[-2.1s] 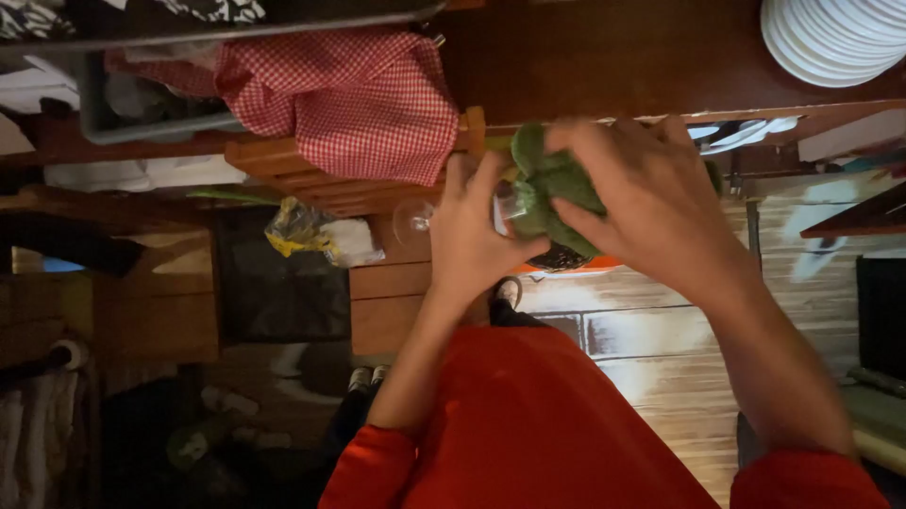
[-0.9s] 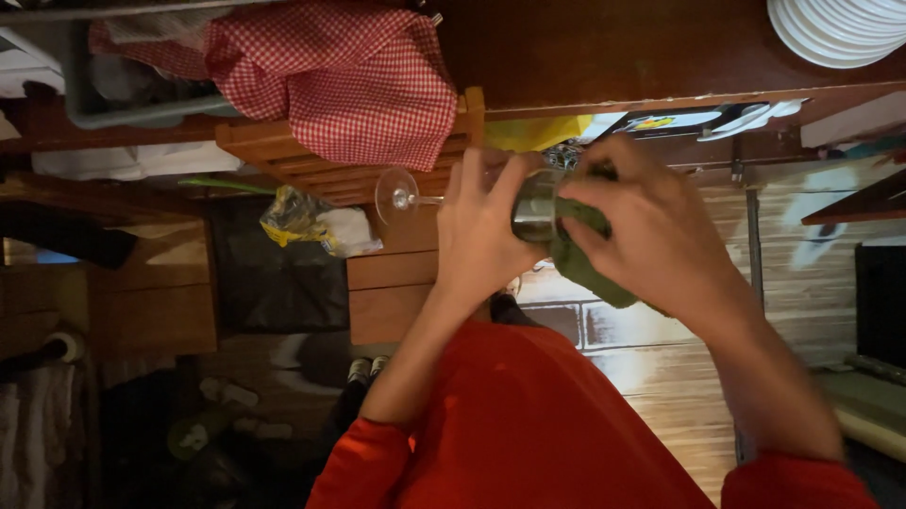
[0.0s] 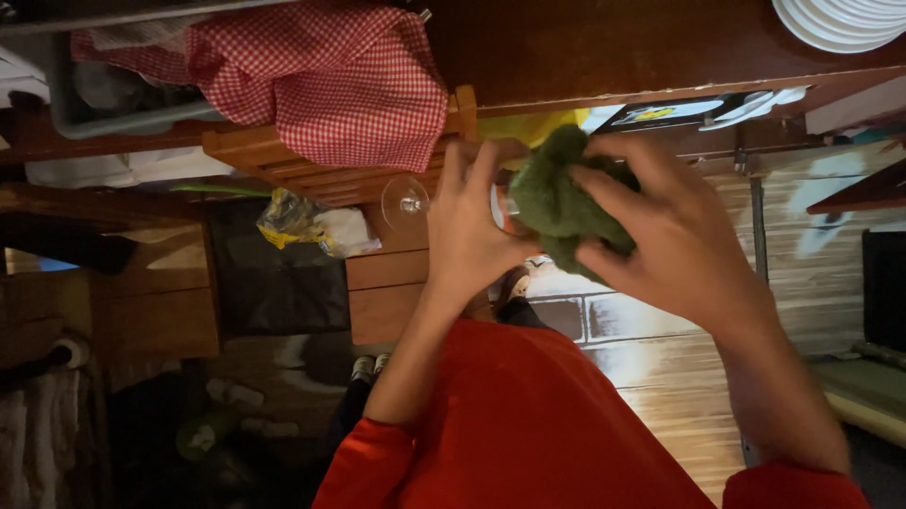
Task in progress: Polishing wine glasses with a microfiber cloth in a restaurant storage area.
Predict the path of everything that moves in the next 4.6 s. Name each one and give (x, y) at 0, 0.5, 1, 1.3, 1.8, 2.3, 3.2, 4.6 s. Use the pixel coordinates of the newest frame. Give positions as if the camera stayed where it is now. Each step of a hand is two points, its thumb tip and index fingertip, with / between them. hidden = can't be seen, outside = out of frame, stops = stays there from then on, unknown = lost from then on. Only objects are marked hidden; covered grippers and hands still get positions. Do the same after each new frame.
green microfiber cloth: (569, 198) (568, 227) (581, 225) (581, 233) (617, 231) (588, 193) (596, 180) (569, 134)
clear wine glass: (503, 206) (515, 209) (524, 211) (533, 233) (527, 204) (515, 154) (530, 119) (487, 114)
left hand: (555, 231)/(518, 145) (547, 226)/(535, 164) (551, 252)/(545, 173) (535, 276)/(564, 205) (561, 227)/(539, 157) (543, 173)/(517, 132) (551, 193)/(533, 159) (482, 188)/(486, 175)
right hand: (582, 249)/(575, 173) (566, 271)/(566, 225) (588, 265)/(558, 221) (606, 266)/(562, 227) (614, 241)/(577, 182) (547, 222)/(597, 137) (541, 219)/(577, 166) (526, 163)/(594, 27)

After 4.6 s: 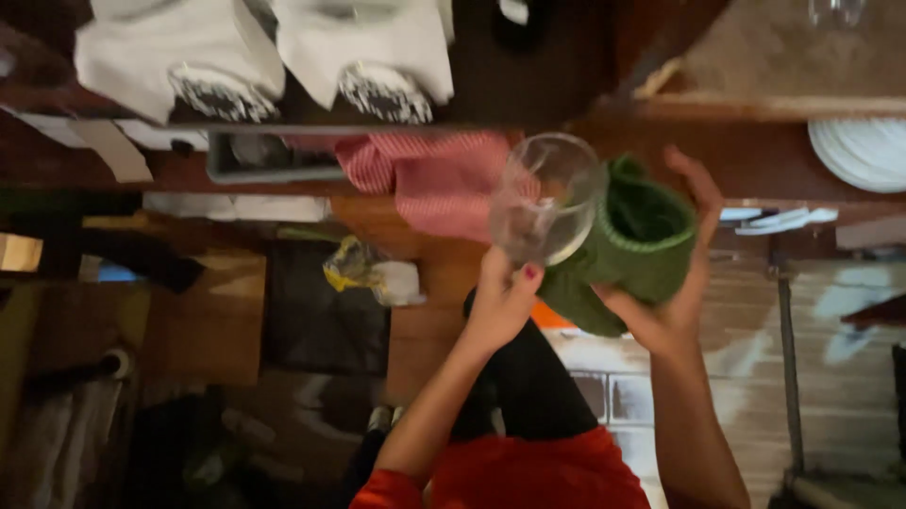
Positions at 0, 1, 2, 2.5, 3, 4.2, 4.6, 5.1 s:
green microfiber cloth: (630, 247) (570, 204) (537, 193) outside (525, 118) (632, 1) (467, 49) (604, 55)
clear wine glass: (545, 202) (497, 152) (466, 60) (432, 152) (494, 202) (488, 214) (425, 172) (452, 195)
left hand: (533, 267)/(536, 252) (489, 201)/(490, 174) (501, 157)/(405, 53) (479, 235)/(433, 63) (530, 251)/(475, 98) (451, 259)/(499, 173) (468, 199)/(406, 74) (474, 255)/(465, 133)
right hand: (587, 263)/(663, 171) (569, 233)/(565, 111) (497, 210)/(556, 86) (635, 60)/outside (521, 133)/(492, 45) (493, 183)/(453, 123) (436, 94)/outside (472, 152)/(457, 71)

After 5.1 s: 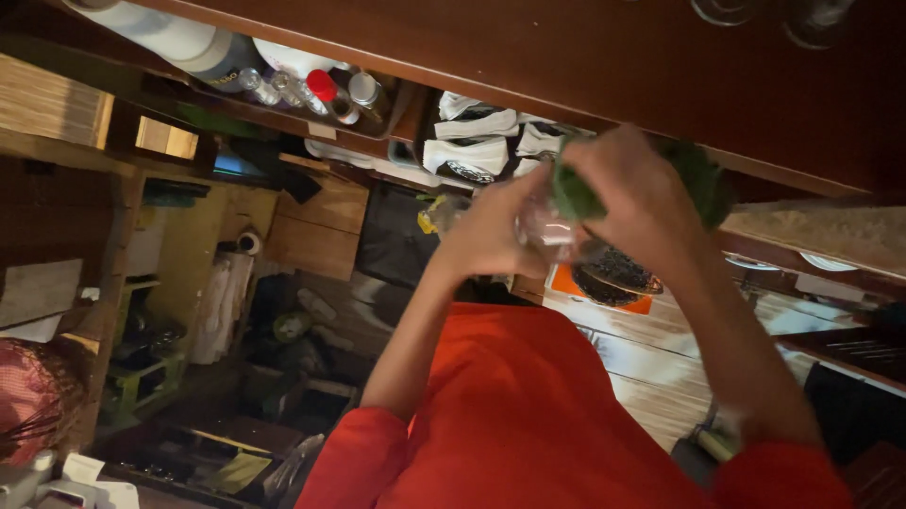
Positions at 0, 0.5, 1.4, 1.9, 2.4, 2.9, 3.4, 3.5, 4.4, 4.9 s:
green microfiber cloth: (679, 177) (618, 219) (555, 198) (514, 160) (533, 127) (463, 201) (433, 239) (431, 236) (463, 184) (468, 173)
clear wine glass: (545, 226) (537, 201) (471, 192) (397, 189) (280, 98) (247, 37) outside outside outside outside
left hand: (547, 271)/(568, 188) (553, 231)/(551, 158) (479, 237)/(481, 139) (411, 230)/(439, 115) (374, 188)/(410, 93) (369, 169)/(381, 54) (441, 162)/(402, 26) (434, 161)/(415, 15) (457, 111)/(464, 56) (462, 121)/(463, 78)
right hand: (568, 202)/(580, 155) (584, 190)/(616, 141) (571, 178)/(570, 151) (493, 103)/(483, 106) (587, 74)/(619, 66) (459, 147)/(464, 123) (430, 164)/(437, 118) (439, 168)/(448, 120) (480, 103)/(497, 69) (475, 96)/(488, 78)

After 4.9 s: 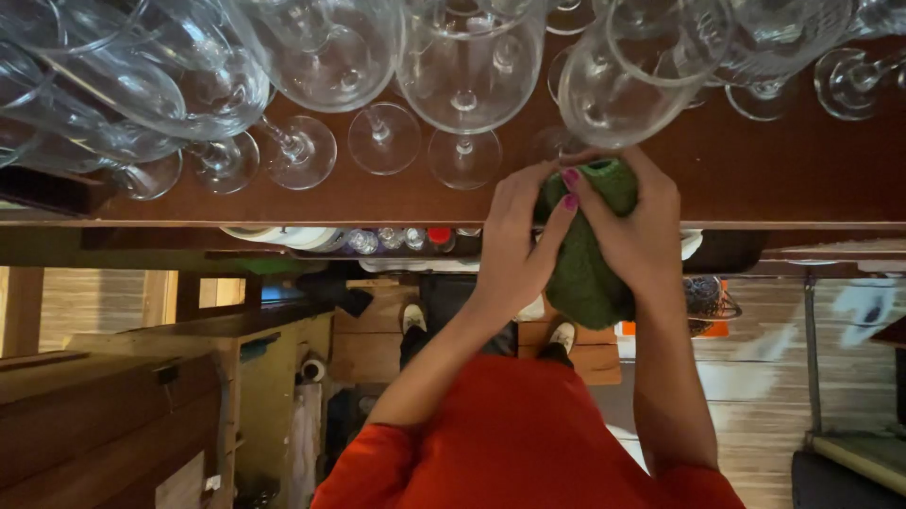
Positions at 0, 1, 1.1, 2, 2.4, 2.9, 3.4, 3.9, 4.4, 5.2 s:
green microfiber cloth: (587, 247) (610, 251) (621, 253) (663, 263) (646, 265) (639, 266) (665, 247) (688, 263) (863, 274) outside
left hand: (566, 202)/(554, 164) (579, 200)/(573, 180) (591, 202)/(589, 183) (632, 207)/(631, 186) (614, 198)/(623, 176) (630, 203)/(634, 185) (654, 248)/(649, 180) (667, 233)/(670, 200) (826, 252)/(821, 216) outside/(883, 196)
right hand: (573, 177)/(578, 157) (600, 184)/(609, 164) (613, 185)/(623, 167) (664, 198)/(683, 171) (641, 203)/(659, 158) (638, 227)/(648, 186) (708, 202)/(725, 184) (703, 266)/(746, 217) (856, 283)/outside outside

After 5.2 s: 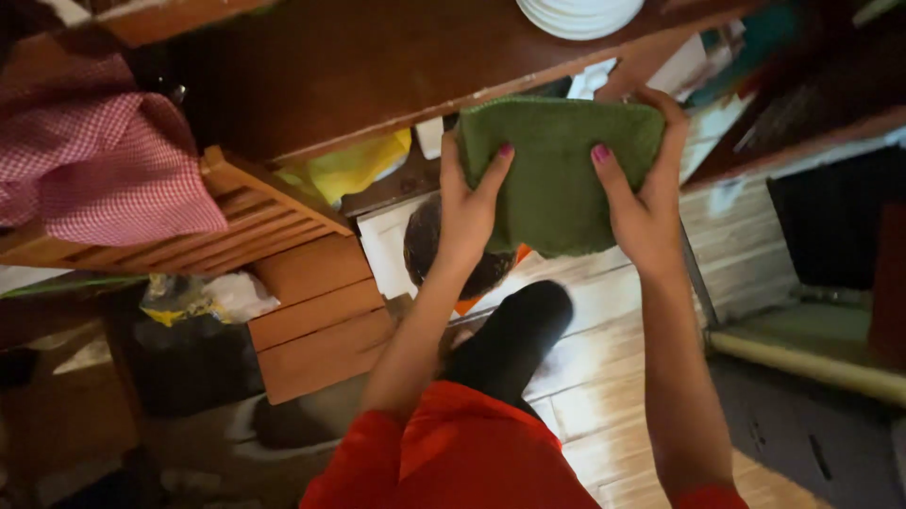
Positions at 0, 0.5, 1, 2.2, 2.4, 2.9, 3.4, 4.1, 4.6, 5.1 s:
green microfiber cloth: (556, 173) (615, 137) (646, 124) (652, 133) (676, 123) (750, 60) outside outside outside outside
left hand: (504, 152)/(487, 126) (565, 117)/(539, 94) (596, 114)/(568, 90) (604, 118)/(578, 89) (634, 105)/(610, 80) (732, 33)/(691, 11) outside outside outside outside
right hand: (600, 152)/(643, 100) (661, 104)/(695, 56) (678, 87)/(698, 33) (686, 101)/(710, 53) (702, 92)/(722, 45) (762, 24)/outside outside outside outside outside

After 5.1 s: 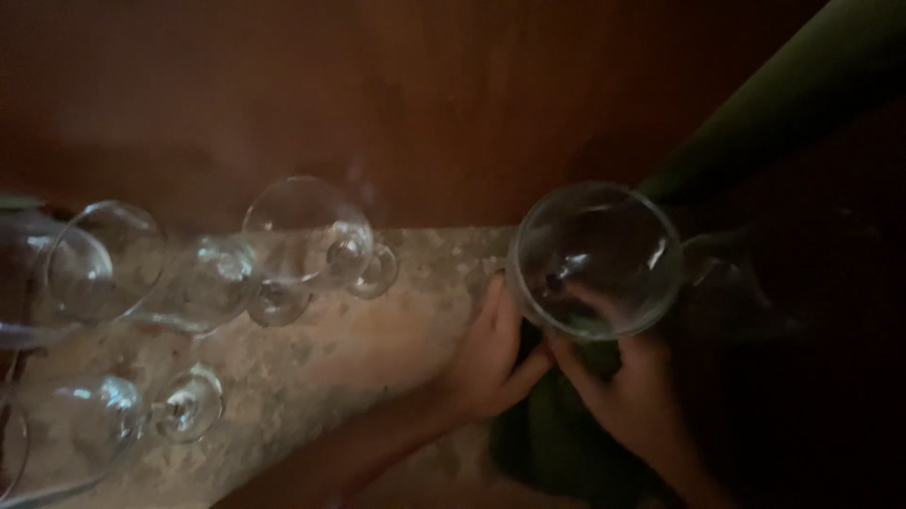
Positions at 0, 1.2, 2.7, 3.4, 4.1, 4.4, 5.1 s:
green microfiber cloth: (559, 424) outside outside outside outside outside outside
clear wine glass: (592, 264) outside outside outside outside outside outside
left hand: (546, 347)/(532, 270) (445, 494)/(400, 418) outside outside outside outside outside
right hand: (552, 338)/(567, 286) (441, 496)/(440, 446) outside outside outside outside outside

